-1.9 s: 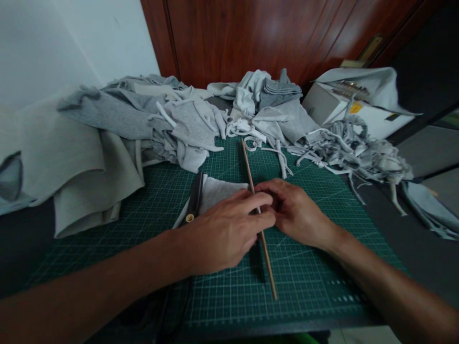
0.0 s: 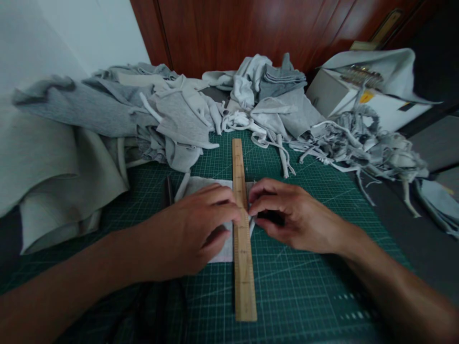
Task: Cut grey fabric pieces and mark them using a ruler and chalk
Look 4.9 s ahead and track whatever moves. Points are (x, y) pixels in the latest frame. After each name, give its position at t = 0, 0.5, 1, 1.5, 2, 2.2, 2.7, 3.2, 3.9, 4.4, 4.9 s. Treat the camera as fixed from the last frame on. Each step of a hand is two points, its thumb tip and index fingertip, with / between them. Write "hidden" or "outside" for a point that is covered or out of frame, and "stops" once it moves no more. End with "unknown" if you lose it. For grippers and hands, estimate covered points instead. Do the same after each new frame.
wooden ruler: (241, 220) (236, 219) (233, 220) (229, 220) (230, 220) (231, 221) (239, 224) (239, 225) (245, 226) stops
small grey fabric piece: (219, 220) (217, 225) (215, 225) (212, 228) (214, 227) (214, 227) (229, 224) stops
left hand: (226, 226)/(243, 226) (225, 241)/(243, 233) (233, 241)/(242, 237) (226, 267)/(240, 233) (230, 280)/(241, 229) (233, 284)/(243, 219) (241, 284)/(250, 224) (232, 287)/(246, 244) (242, 286)/(253, 239) (251, 284)/(259, 233) (249, 293)/(259, 228)
right hand: (261, 219)/(248, 224) (263, 220)/(257, 232) (254, 251)/(244, 245) (261, 243)/(250, 251) (240, 250)/(240, 220) (246, 255)/(243, 201) (251, 261)/(250, 197) (250, 265)/(251, 196) (259, 265)/(251, 196) (258, 264)/(253, 197) (251, 249)/(253, 197)

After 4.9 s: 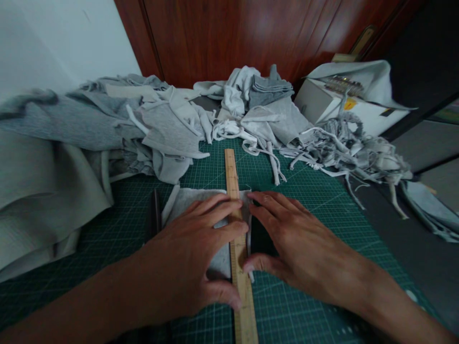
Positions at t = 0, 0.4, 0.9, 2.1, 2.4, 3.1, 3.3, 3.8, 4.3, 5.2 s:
left hand: (241, 314)/(251, 241) (241, 310)/(253, 243) (243, 311)/(252, 225) (242, 307)/(252, 234) (241, 307)/(249, 232) (241, 299)/(245, 242) (242, 299)/(244, 244) (243, 301)/(245, 242) (243, 302)/(249, 247) (246, 307)/(249, 249)
right hand: (243, 264)/(245, 207) (247, 268)/(245, 208) (253, 261)/(246, 208) (242, 267)/(243, 211) (241, 259)/(243, 211) (243, 260)/(238, 202) (244, 256)/(239, 201) (248, 255)/(240, 196) (254, 251)/(237, 196) (251, 254)/(241, 200)

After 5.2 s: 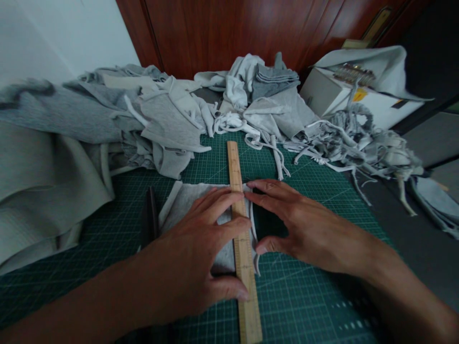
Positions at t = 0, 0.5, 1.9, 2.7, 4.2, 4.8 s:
pink tailor's chalk: hidden hidden hidden hidden (243, 175) (248, 188)
left hand: (248, 301)/(251, 244) (247, 297)/(251, 247) (245, 293)/(252, 240) (243, 296)/(253, 227) (243, 262)/(248, 228) (243, 265)/(251, 226)
right hand: (254, 250)/(243, 194) (257, 247)/(245, 191) (255, 250)/(246, 192) (256, 249)/(246, 192) (236, 175)/(249, 174) (245, 189)/(247, 185)

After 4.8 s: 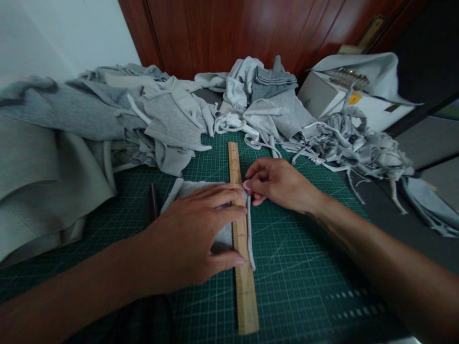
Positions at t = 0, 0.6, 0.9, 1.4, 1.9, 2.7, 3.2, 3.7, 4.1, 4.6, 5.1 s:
pink tailor's chalk: (247, 185) (245, 183) (244, 184) (246, 193) (245, 177) (247, 185) (245, 185) (245, 190) (246, 208) (248, 226) (252, 224)
left hand: (242, 258)/(249, 222) (242, 259)/(247, 221) (242, 259)/(248, 222) (242, 261)/(246, 224) (242, 260)/(248, 225) (242, 260)/(246, 231) (243, 266)/(247, 212) (248, 262)/(247, 214) (248, 261)/(243, 215) (247, 261)/(245, 215) (246, 258)/(242, 228)
right hand: (244, 187)/(245, 183) (243, 182)/(246, 183) (246, 184)/(246, 188) (244, 188)/(246, 193) (236, 182)/(247, 177) (240, 188)/(247, 182) (243, 188)/(246, 184) (244, 193)/(246, 190) (243, 212)/(249, 212) (245, 230)/(250, 231) (254, 226)/(250, 228)

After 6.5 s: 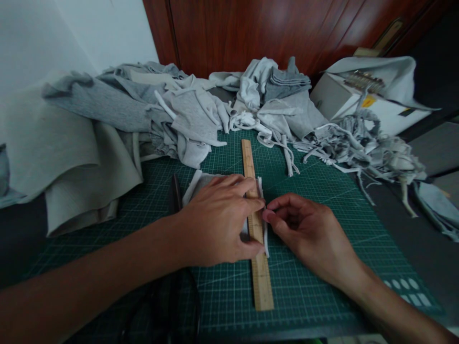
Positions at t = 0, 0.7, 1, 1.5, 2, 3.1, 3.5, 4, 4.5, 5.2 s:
wooden ruler: (255, 218) (254, 217) (255, 217) (255, 218) (255, 218) (255, 219) (254, 218) (254, 216) (295, 223) (324, 241)
small grey fabric piece: (233, 217) (233, 217) (233, 217) (233, 217) (233, 217) (233, 217) (233, 217) (224, 217) (231, 210) (226, 202)
pink tailor's chalk: (267, 215) (266, 230) (270, 224) (279, 228) (268, 231) (279, 211) hidden hidden hidden hidden
black tailor's scissors: (176, 225) (176, 225) (176, 225) (176, 225) (176, 225) (176, 225) (176, 225) (176, 225) (184, 205) (199, 184)
left hand: (262, 246)/(259, 217) (262, 248)/(258, 217) (262, 248)/(258, 217) (265, 247)/(263, 211) (262, 248)/(262, 212) (262, 250)/(261, 215) (265, 255)/(263, 203) (207, 254)/(211, 208) (178, 233)/(212, 213) (233, 237)/(237, 232)
right hand: (266, 215)/(266, 216) (266, 232)/(269, 240) (267, 225)/(268, 227) (279, 233)/(280, 235) (268, 229)/(267, 237) (277, 210)/(279, 209) (258, 174)/(265, 183) (249, 178)/(259, 181) (268, 182)/(276, 185) (262, 190)/(281, 211)

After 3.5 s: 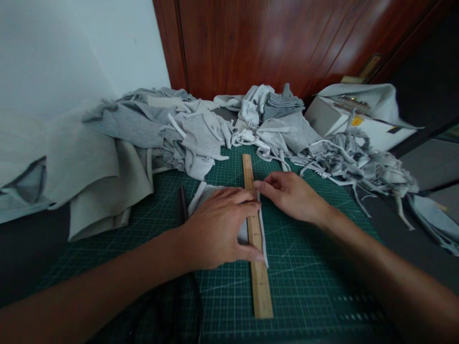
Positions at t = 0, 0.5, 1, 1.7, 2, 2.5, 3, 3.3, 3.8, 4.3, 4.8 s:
wooden ruler: (254, 227) (255, 226) (293, 232) (319, 249) (266, 215) (305, 234) (297, 239) (283, 259) (288, 245) (248, 241) (247, 246)
small grey fabric piece: (233, 223) (226, 226) (233, 219) (228, 212) (223, 212) (234, 229) (241, 222) (243, 224) (244, 232) (239, 239) (238, 240)
black tailor's scissors: (181, 233) (181, 233) (191, 214) (205, 194) stops
left hand: (264, 262)/(262, 213) (210, 261)/(214, 217) (184, 240)/(215, 222) (235, 244)/(238, 240) (234, 244)/(238, 256) (239, 274)/(235, 287) (245, 225)/(247, 215) (249, 241)/(252, 207) (250, 276)/(257, 192) (249, 269)/(257, 202) (246, 255)/(252, 215)
right hand: (258, 185)/(265, 194) (250, 190)/(259, 192) (266, 193)/(274, 196) (261, 200)/(279, 220) (230, 188)/(238, 185) (256, 199)/(268, 198) (260, 204)/(265, 205) (254, 242)/(255, 237) (261, 208)/(263, 206) (233, 192)/(238, 194) (232, 195)/(250, 203)

